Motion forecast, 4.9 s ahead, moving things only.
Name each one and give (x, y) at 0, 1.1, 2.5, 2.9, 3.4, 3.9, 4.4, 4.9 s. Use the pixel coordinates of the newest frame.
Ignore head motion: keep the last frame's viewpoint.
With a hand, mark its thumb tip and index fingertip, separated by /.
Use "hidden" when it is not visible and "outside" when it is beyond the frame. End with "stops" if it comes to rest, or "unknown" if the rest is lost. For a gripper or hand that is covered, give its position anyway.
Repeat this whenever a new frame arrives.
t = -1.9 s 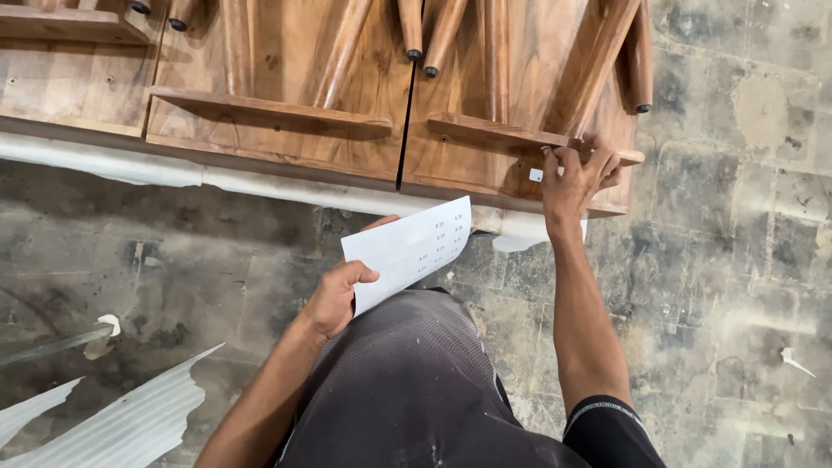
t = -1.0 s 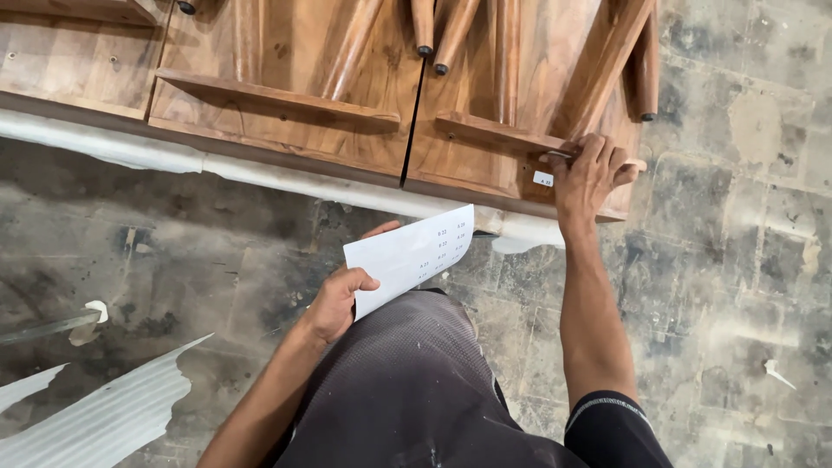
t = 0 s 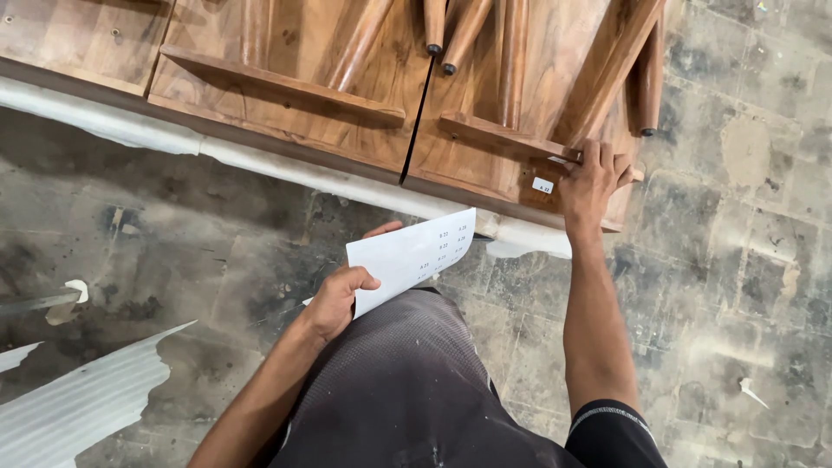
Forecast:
white sheet of printed labels: (412, 257) (424, 257) (363, 268) (270, 265) (149, 265) (142, 202) (134, 159) (87, 163)
small white sticker: hidden hidden hidden hidden hidden (61, 188) (72, 140) (257, 92)
left hand: (371, 284)/(398, 228) (386, 285)/(411, 229) (324, 302)/(352, 247) (214, 291)/(258, 245) (111, 252)/(161, 215) (101, 195)/(147, 163) (84, 141)/(138, 122) (35, 145)/(96, 131)
right hand: (572, 164)/(575, 151) (555, 169)/(586, 149) (568, 170)/(580, 160) (363, 237)/(362, 209) (182, 278)/(166, 250) (167, 210)/(166, 192) (178, 175)/(174, 160) (315, 115)/(313, 113)

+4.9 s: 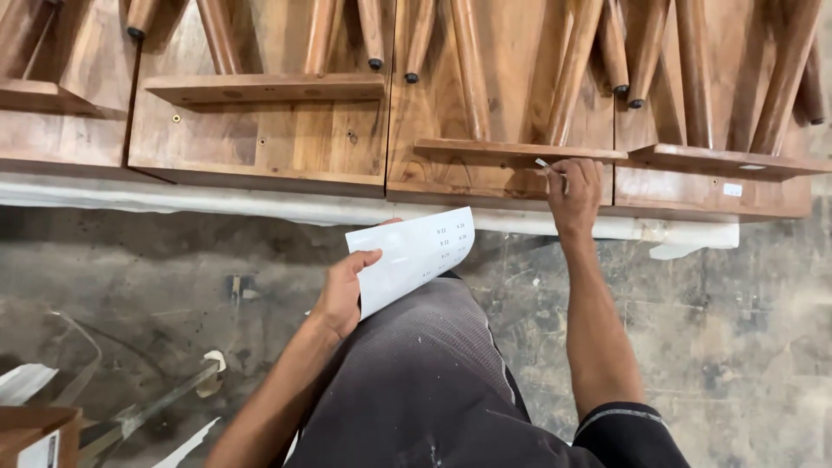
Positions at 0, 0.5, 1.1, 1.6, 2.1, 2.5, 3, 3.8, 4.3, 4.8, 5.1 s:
white sheet of printed labels: (411, 257) (414, 253) (420, 249) (421, 248) (418, 248) (416, 250) (402, 255) (427, 233) (417, 237) (416, 233) (395, 231)
small white sticker: (542, 164) (542, 158) (543, 157) (545, 155) (545, 159) hidden hidden (548, 148) stops
small white sticker: hidden hidden hidden hidden hidden hidden hidden hidden (450, 239) (474, 243) (524, 176)
left hand: (377, 252)/(402, 227) (380, 255)/(404, 228) (386, 250)/(406, 226) (388, 252)/(409, 225) (384, 253)/(407, 227) (384, 259)/(405, 242) (360, 264)/(369, 257) (381, 220)/(412, 206) (384, 230)/(414, 194) (374, 222)/(405, 194) (355, 230)/(380, 198)
right hand: (550, 168)/(556, 167) (547, 159)/(554, 161) (548, 158)/(578, 163) (567, 159)/(567, 149) (541, 163)/(569, 151) (538, 156)/(568, 145) (551, 153)/(568, 133) (458, 242)/(462, 206) (447, 268)/(445, 242) (461, 256)/(469, 245) (534, 174)/(540, 169)

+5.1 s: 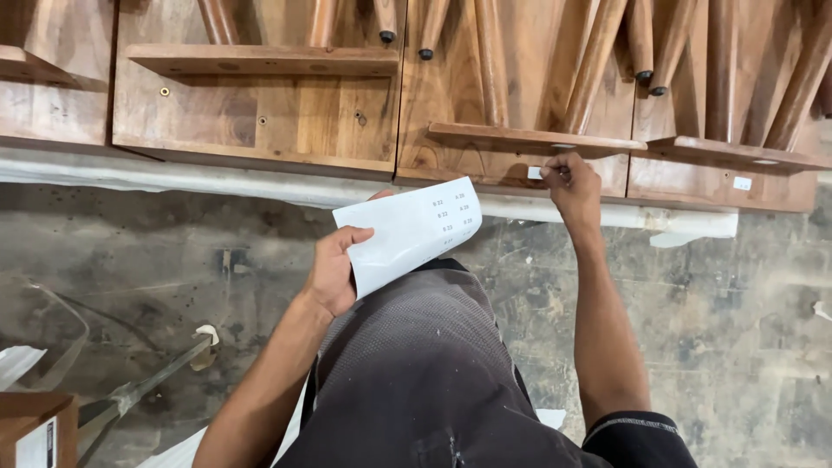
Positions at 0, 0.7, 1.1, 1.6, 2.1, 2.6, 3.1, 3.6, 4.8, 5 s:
white sheet of printed labels: (408, 234) (401, 234) (387, 240) (301, 266) (168, 233) (12, 181) (8, 189) (54, 183) (114, 186) (122, 189)
small white sticker: hidden hidden hidden hidden hidden hidden hidden (80, 173) (303, 64) (311, 66)
left hand: (367, 233)/(393, 197) (360, 237)/(384, 201) (342, 244)/(369, 205) (238, 273)/(272, 229) (99, 287)/(144, 242) (41, 251)/(94, 216) outside/(72, 217) (20, 213)/(64, 228) (33, 208)/(80, 213) (40, 214)/(86, 217)
right hand: (546, 170)/(552, 165) (536, 174)/(548, 162) (544, 204)/(531, 165) (446, 229)/(436, 198) (224, 211)/(225, 131) (22, 174)/outside (15, 195)/outside (77, 182)/(71, 167) (304, 64)/(311, 66) (307, 67)/(346, 72)

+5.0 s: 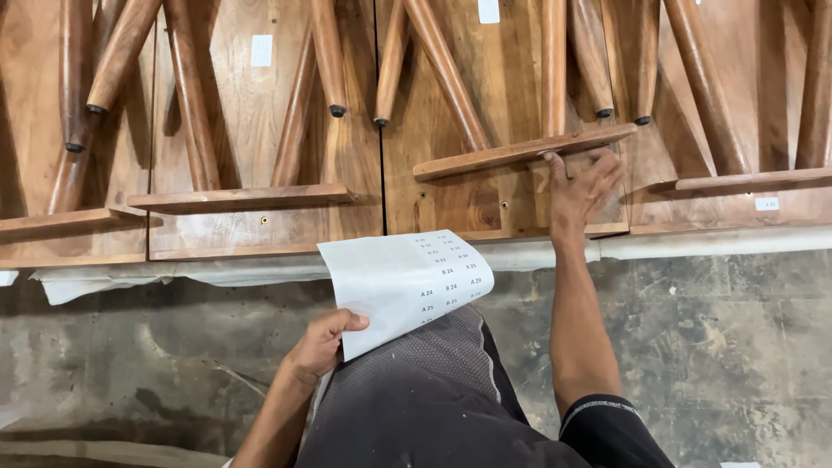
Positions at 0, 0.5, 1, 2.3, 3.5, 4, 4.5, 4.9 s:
white sheet of printed labels: (406, 287) (405, 286) (408, 285) (409, 284) (402, 281) (410, 288) (420, 297) (347, 291)
small white sticker: (549, 156) (556, 151) (554, 157) hidden hidden (526, 145) (526, 145) hidden
left hand: (357, 319)/(378, 316) (359, 320)/(382, 313) (362, 323)/(384, 317) (383, 302)/(412, 290) (367, 316)/(380, 312) unknown
right hand: (547, 158)/(585, 156) (566, 150)/(562, 140) (565, 155)/(564, 139) (431, 284)/(429, 255) (539, 236)/(541, 209) (532, 229)/(528, 190) (521, 246)/(519, 225) (496, 310)/(477, 282)

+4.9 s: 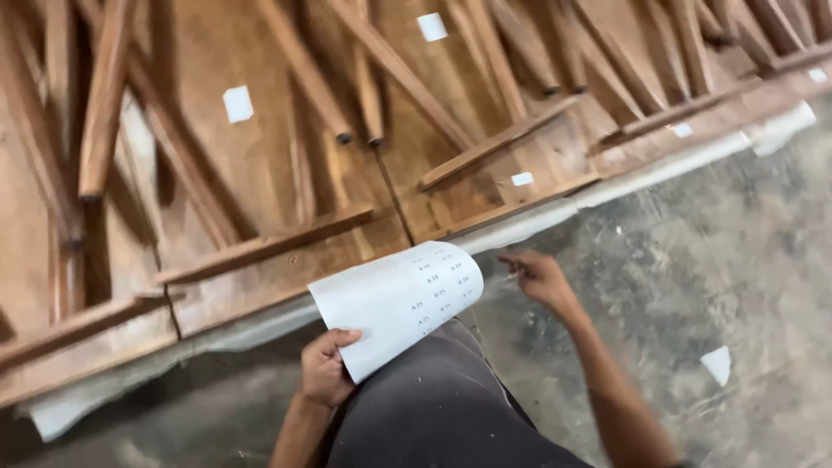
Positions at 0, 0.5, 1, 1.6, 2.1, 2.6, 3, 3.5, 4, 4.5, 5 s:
white sheet of printed labels: (397, 302) (359, 327) (302, 355) (206, 384) (118, 408) (133, 386) (137, 386) (141, 393) (129, 407) stops
small white sticker: hidden hidden hidden (287, 271) (283, 250) (283, 247) (289, 243) (299, 240) (305, 237) (302, 238) (307, 233)
left hand: (358, 330)/(377, 323) (340, 374)/(347, 336) (297, 382)/(317, 348) (197, 427)/(221, 395) (92, 451)/(118, 415) (106, 429)/(129, 394) (111, 429)/(132, 394) (109, 439)/(132, 402) (100, 454)/(124, 417) (103, 459)/(126, 422) (104, 461)/(131, 425)
right hand: (522, 277)/(498, 260) (405, 314)/(425, 251) (318, 348)/(303, 334) (309, 269)/(308, 263) (299, 244)/(303, 240) (299, 245)/(303, 243) (301, 242)/(322, 237) (317, 231)/(308, 219) (313, 239)/(322, 216) (324, 231)/(316, 211) (330, 233)/(319, 209)

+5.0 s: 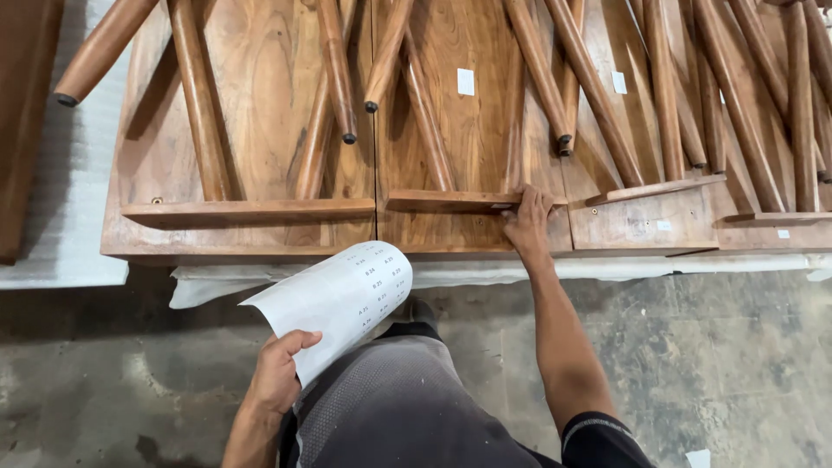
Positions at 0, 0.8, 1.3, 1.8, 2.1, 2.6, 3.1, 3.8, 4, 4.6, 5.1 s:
white sheet of printed labels: (333, 302) (356, 304) (350, 284) (356, 289) (332, 290) (328, 291) (333, 290) (354, 299) (345, 294) (287, 302) (95, 323)
small white sticker: hidden hidden hidden (396, 327) (486, 239) (500, 232) stops
small white sticker: hidden hidden hidden hidden hidden hidden hidden hidden hidden (288, 276) (292, 234)
left hand: (311, 336)/(320, 316) (325, 340)/(345, 324) (336, 335)/(371, 312) (343, 328)/(369, 322) (314, 332)/(342, 322) (307, 335)/(330, 330) (310, 333)/(337, 329) (284, 314)/(326, 303) (307, 346)/(336, 308) (271, 327)/(308, 312) (27, 354)/(78, 348)
right hand: (511, 214)/(518, 191) (476, 241)/(487, 221) (394, 328)/(386, 300) (406, 321)/(400, 310) (496, 243)/(497, 240) (498, 231)/(506, 229) (509, 263)/(508, 226) (413, 297)/(417, 239) (403, 269)/(411, 211) (296, 276)/(282, 264) (298, 238)/(298, 235)

